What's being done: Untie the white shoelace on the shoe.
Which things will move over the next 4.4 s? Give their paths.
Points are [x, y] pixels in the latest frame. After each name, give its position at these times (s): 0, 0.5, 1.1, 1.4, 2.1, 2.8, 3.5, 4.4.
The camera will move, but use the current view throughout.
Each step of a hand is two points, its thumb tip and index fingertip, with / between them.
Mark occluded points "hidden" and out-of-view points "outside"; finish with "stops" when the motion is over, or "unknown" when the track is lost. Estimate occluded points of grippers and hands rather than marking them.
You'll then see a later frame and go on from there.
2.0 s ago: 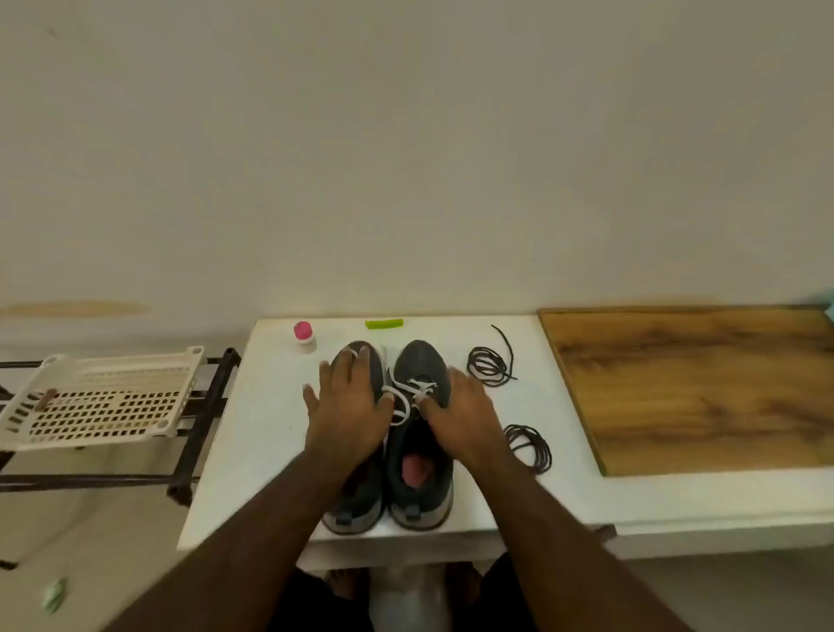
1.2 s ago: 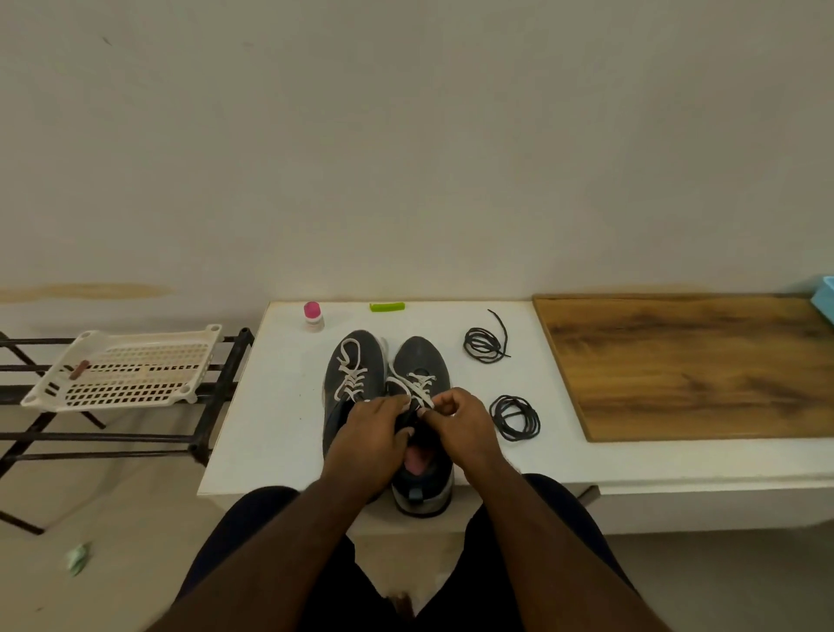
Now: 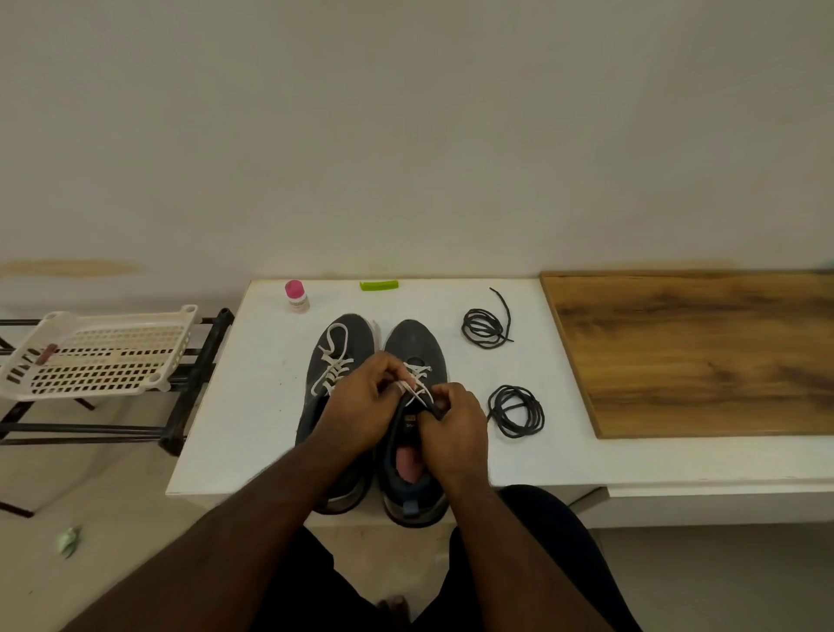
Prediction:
dark gray sneaker (left foot): [334, 407] [334, 407] [334, 407] [334, 407] [334, 407] [334, 407] [334, 407] [318, 399]
left hand: [401, 383]/[408, 380] [393, 366]/[400, 373] [368, 335]/[373, 345] [416, 406]/[414, 389] [396, 386]/[399, 384] [388, 416]/[378, 423] [391, 414]/[379, 422] [387, 414]/[372, 423]
right hand: [426, 413]/[426, 396] [430, 416]/[424, 397] [429, 417]/[423, 401] [425, 415]/[421, 403] [428, 417]/[422, 389] [435, 390]/[432, 385] [410, 411]/[410, 397] [404, 409]/[403, 406]

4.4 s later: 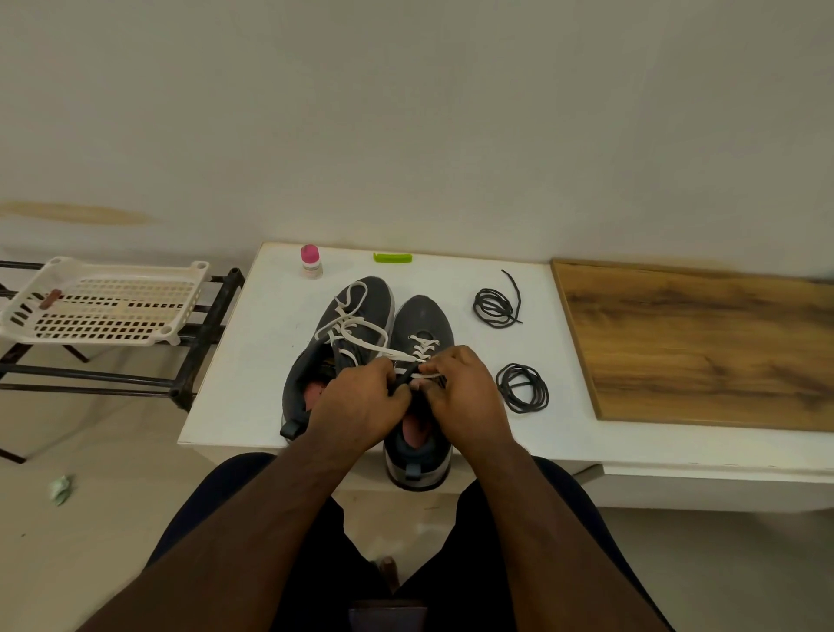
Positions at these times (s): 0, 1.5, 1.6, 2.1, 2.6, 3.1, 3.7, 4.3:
left hand: [405, 381]/[389, 388] [410, 381]/[388, 389] [406, 363]/[396, 361] [391, 361]/[391, 375] [413, 353]/[423, 354] [415, 358]/[423, 356] [402, 344]/[411, 350] [405, 346]/[413, 351]
right hand: [421, 377]/[420, 374] [464, 340]/[457, 333] [455, 353]/[468, 332] [427, 391]/[437, 363] [442, 369]/[455, 359] [436, 371]/[450, 363] [435, 374]/[449, 369] [433, 376]/[446, 374]

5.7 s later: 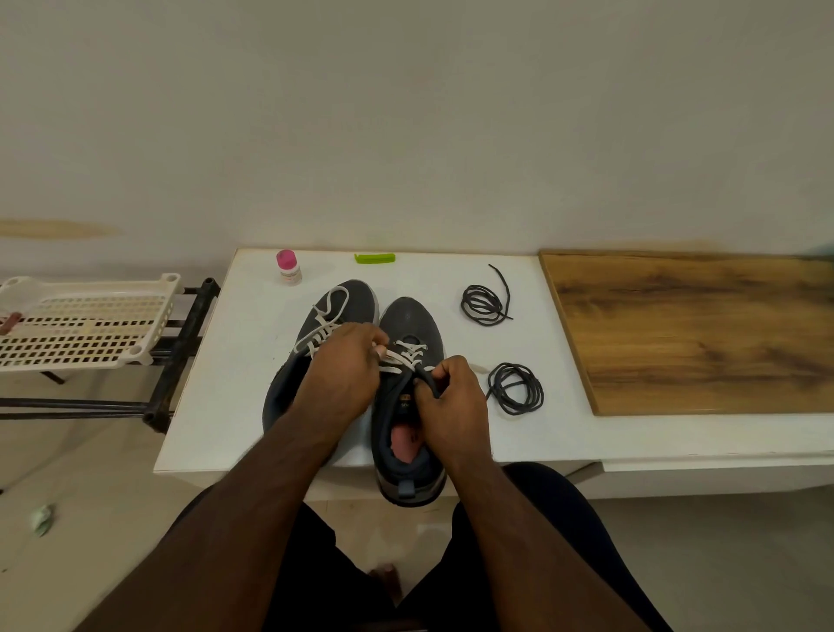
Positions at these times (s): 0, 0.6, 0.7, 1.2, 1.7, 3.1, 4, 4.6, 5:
left hand: [373, 346]/[385, 348] [381, 359]/[388, 363] [363, 341]/[371, 343] [385, 349]/[389, 344] [372, 350]/[379, 353] [392, 365]/[388, 346] [384, 374]/[373, 396] stops
right hand: [422, 383]/[435, 385] [421, 385]/[434, 386] [422, 384]/[434, 387] [422, 385]/[434, 386] [422, 385]/[435, 387] [426, 360]/[423, 353] [413, 373]/[409, 373] [440, 362]/[432, 366] [427, 369]/[421, 371]

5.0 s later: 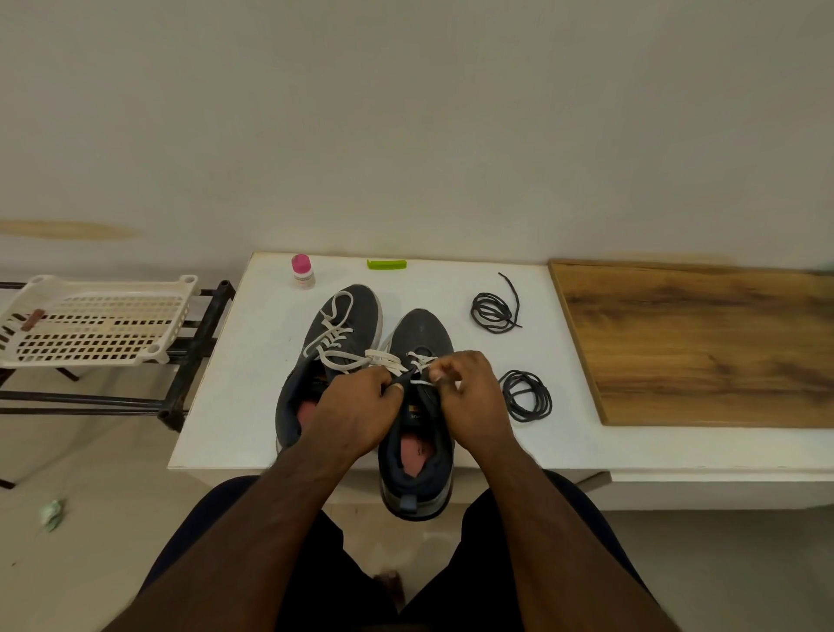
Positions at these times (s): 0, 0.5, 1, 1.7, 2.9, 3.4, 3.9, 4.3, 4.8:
dark gray sneaker (left foot): [327, 370] [327, 370] [312, 366] [290, 365] [289, 372] stops
white shoelace: [414, 367] [414, 366] [404, 365] [395, 364] [409, 370] [410, 369] [406, 368] [404, 367] [410, 370]
left hand: [396, 380]/[384, 401] [395, 379]/[387, 399] [356, 379]/[361, 369] [331, 365]/[281, 320] [394, 379]/[385, 399] stops
right hand: [438, 374]/[432, 375] [430, 375]/[429, 367] [427, 382]/[422, 385] [424, 382]/[420, 383] [440, 371]/[430, 373] [433, 372]/[427, 369] [413, 382]/[409, 376] [419, 381]/[413, 385] [443, 376]/[432, 379]

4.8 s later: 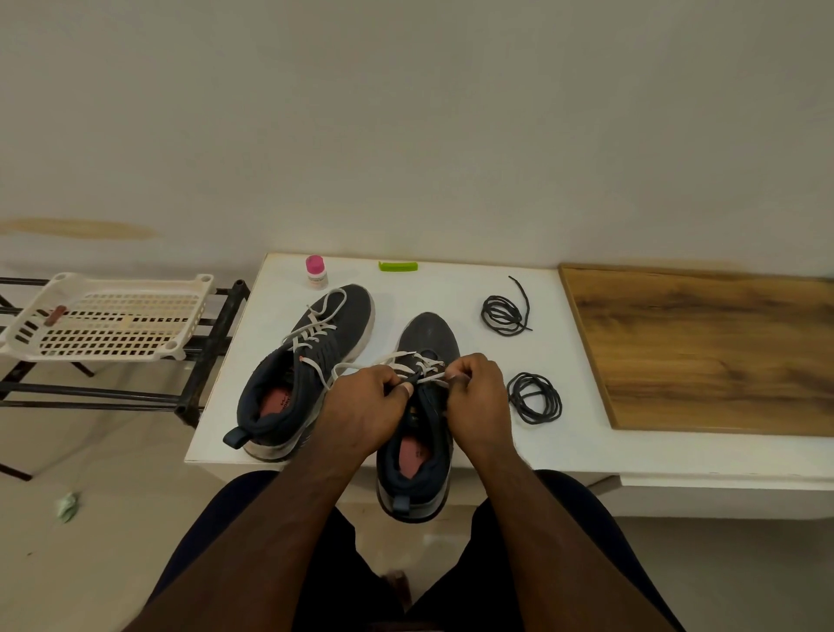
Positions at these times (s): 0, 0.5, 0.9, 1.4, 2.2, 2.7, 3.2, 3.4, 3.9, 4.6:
left hand: [407, 379]/[399, 397] [407, 380]/[399, 398] [407, 381]/[399, 400] [409, 391]/[400, 394] [403, 397]/[419, 357] [413, 366]/[420, 371] [420, 378]/[424, 365] [409, 366]/[416, 370] [416, 374]/[415, 372] [402, 364]/[404, 363]
right hand: [455, 376]/[443, 379] [430, 379]/[426, 379] [430, 382]/[427, 387] [462, 371]/[467, 333] [441, 394]/[447, 382] [441, 394]/[452, 389] stops

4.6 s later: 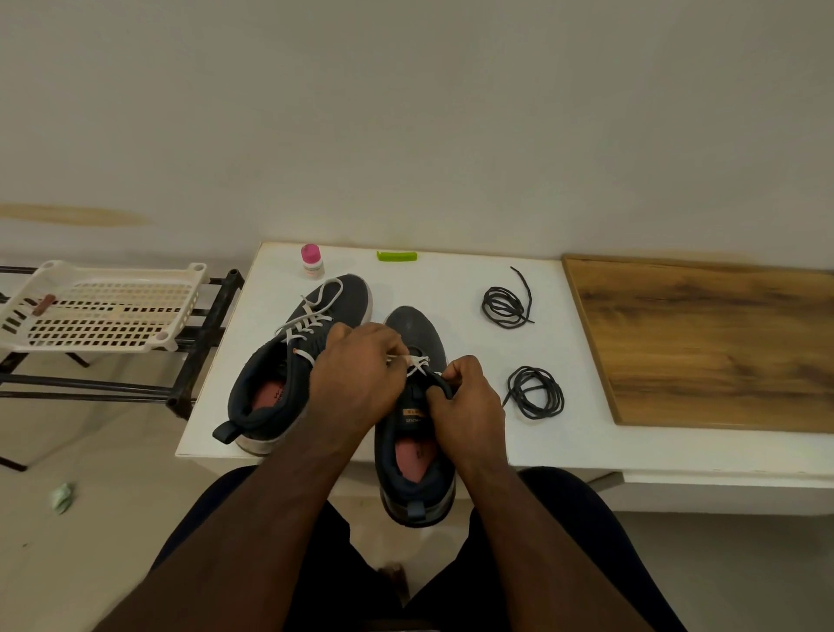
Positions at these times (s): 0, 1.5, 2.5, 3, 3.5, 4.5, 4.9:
left hand: [399, 357]/[401, 357] [375, 350]/[384, 351] [373, 355]/[379, 350] [380, 354]/[388, 349] [361, 355]/[370, 344] [397, 377]/[389, 393] [399, 378]/[388, 395]
right hand: [435, 391]/[445, 385] [437, 392]/[444, 385] [435, 392]/[444, 386] [436, 393]/[442, 382] [437, 395]/[445, 387] [415, 374]/[412, 375] [415, 378]/[413, 376]

